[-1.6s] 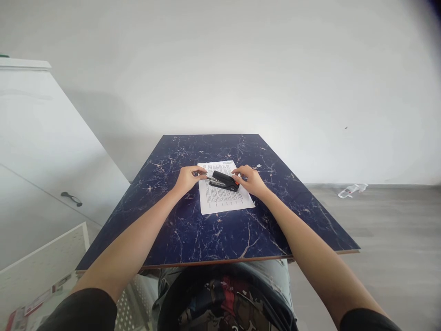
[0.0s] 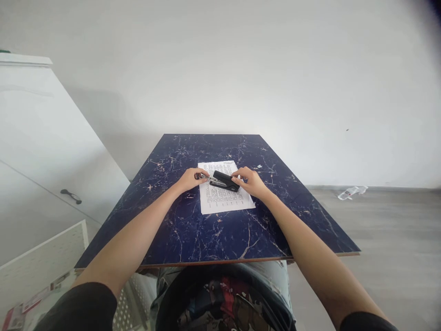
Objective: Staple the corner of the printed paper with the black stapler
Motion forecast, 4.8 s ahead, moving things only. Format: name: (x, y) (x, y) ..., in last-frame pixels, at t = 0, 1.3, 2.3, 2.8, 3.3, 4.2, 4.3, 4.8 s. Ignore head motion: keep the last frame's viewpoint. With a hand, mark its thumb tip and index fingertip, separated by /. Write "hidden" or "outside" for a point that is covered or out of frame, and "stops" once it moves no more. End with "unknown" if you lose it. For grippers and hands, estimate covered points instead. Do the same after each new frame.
black stapler with orange button: (225, 180) (224, 179) (225, 180) (225, 180) (225, 180) (232, 184) (237, 187) (273, 197)
printed paper sheets: (225, 193) (225, 193) (225, 193) (225, 193) (225, 193) (230, 193) (235, 196) (269, 203)
right hand: (233, 179)/(231, 178) (230, 188)/(228, 177) (256, 203)/(253, 196) (254, 202)/(253, 196) (246, 178)/(246, 177) (239, 193)/(234, 180) (244, 196)/(240, 183) (282, 207)/(279, 195)

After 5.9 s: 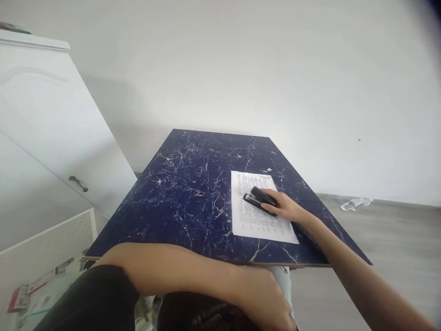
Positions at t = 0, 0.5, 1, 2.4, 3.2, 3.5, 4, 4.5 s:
black stapler with orange button: (261, 200) (182, 191) (186, 195) (178, 191) (217, 180) (254, 165) (256, 187) (256, 189)
printed paper sheets: (259, 206) (182, 203) (183, 203) (183, 204) (220, 191) (219, 186) stops
left hand: outside/(273, 327) outside/(263, 329) outside/(261, 328) (266, 322)/(260, 322) (298, 324)/(284, 306) (253, 211)/(249, 208) (243, 209)/(234, 188) (243, 208)/(239, 189)
right hand: (262, 204)/(255, 194) (181, 202)/(185, 201) (268, 169)/(268, 167) (166, 198)/(174, 188) (219, 182)/(219, 178) (252, 169)/(252, 164) (257, 188)/(251, 185) (250, 184)/(246, 181)

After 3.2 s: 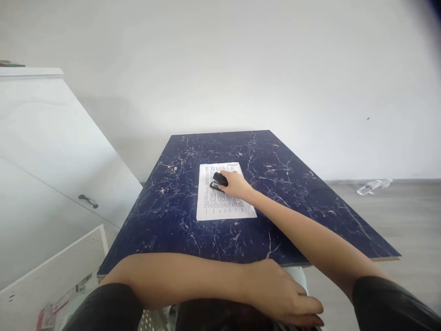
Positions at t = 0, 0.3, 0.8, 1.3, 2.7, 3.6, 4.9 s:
black stapler with orange button: (220, 181) (256, 162) (261, 184) (260, 185) (256, 188) (252, 190) (252, 173)
left hand: outside/(304, 311) (259, 211)/(255, 208) (249, 209)/(238, 188) (249, 208)/(243, 189) (251, 209)/(252, 193) (251, 209)/(252, 193) (250, 212)/(251, 202)
right hand: (221, 184)/(221, 180) (254, 167)/(253, 161) (262, 185)/(255, 183) (253, 182)/(249, 179) (254, 176)/(253, 184) (250, 179)/(255, 186) (259, 171)/(258, 167)

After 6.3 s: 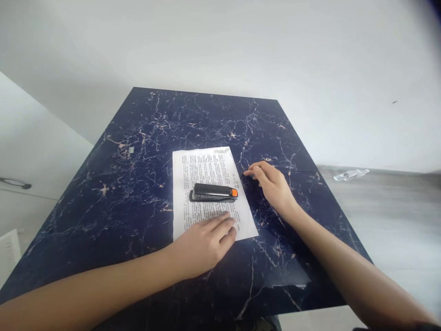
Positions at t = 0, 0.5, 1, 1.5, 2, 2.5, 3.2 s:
black stapler with orange button: (214, 192) (214, 192) (213, 192) (212, 191) (212, 192) (203, 186) (218, 189)
left hand: (225, 239)/(235, 230) (224, 240)/(234, 231) (223, 235)/(234, 232) (169, 176)/(183, 176) (168, 167)/(179, 170) (164, 163)/(177, 165) (141, 148)/(141, 148)
right hand: (256, 168)/(249, 172) (252, 171)/(245, 173) (235, 197)/(232, 185) (233, 198)/(235, 201) (221, 202)/(217, 186) (222, 202)/(202, 210) (222, 199)/(223, 189)

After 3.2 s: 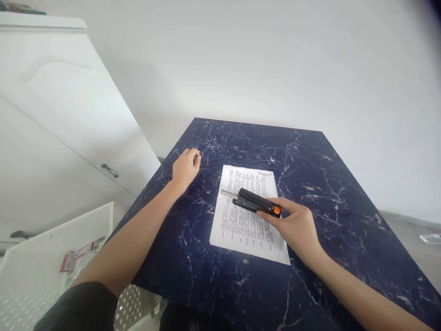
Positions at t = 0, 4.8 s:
left hand: (202, 159)/(201, 159) (91, 242)/(100, 237)

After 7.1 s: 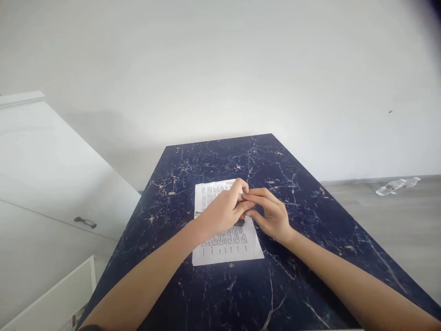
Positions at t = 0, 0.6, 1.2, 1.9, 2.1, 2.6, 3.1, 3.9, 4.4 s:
short strip of staples: (172, 193) (173, 194) (173, 194) (182, 187) (183, 191) (197, 218) (200, 219) stops
silver strip of staples: (243, 196) (276, 177) (267, 181) (276, 179) (275, 179) (274, 180) hidden hidden hidden
left hand: (254, 203)/(251, 198) (170, 195)/(173, 187) (176, 195)/(175, 194) (181, 191)/(182, 184) (183, 191)/(184, 186) (200, 215)/(203, 211) (203, 216)/(205, 214) stops
right hand: (247, 210)/(243, 197) (279, 177)/(277, 175) (271, 182)/(266, 182) (283, 180)/(279, 179) (282, 179)/(277, 179) (278, 181)/(275, 182) (265, 187)/(263, 189) stops

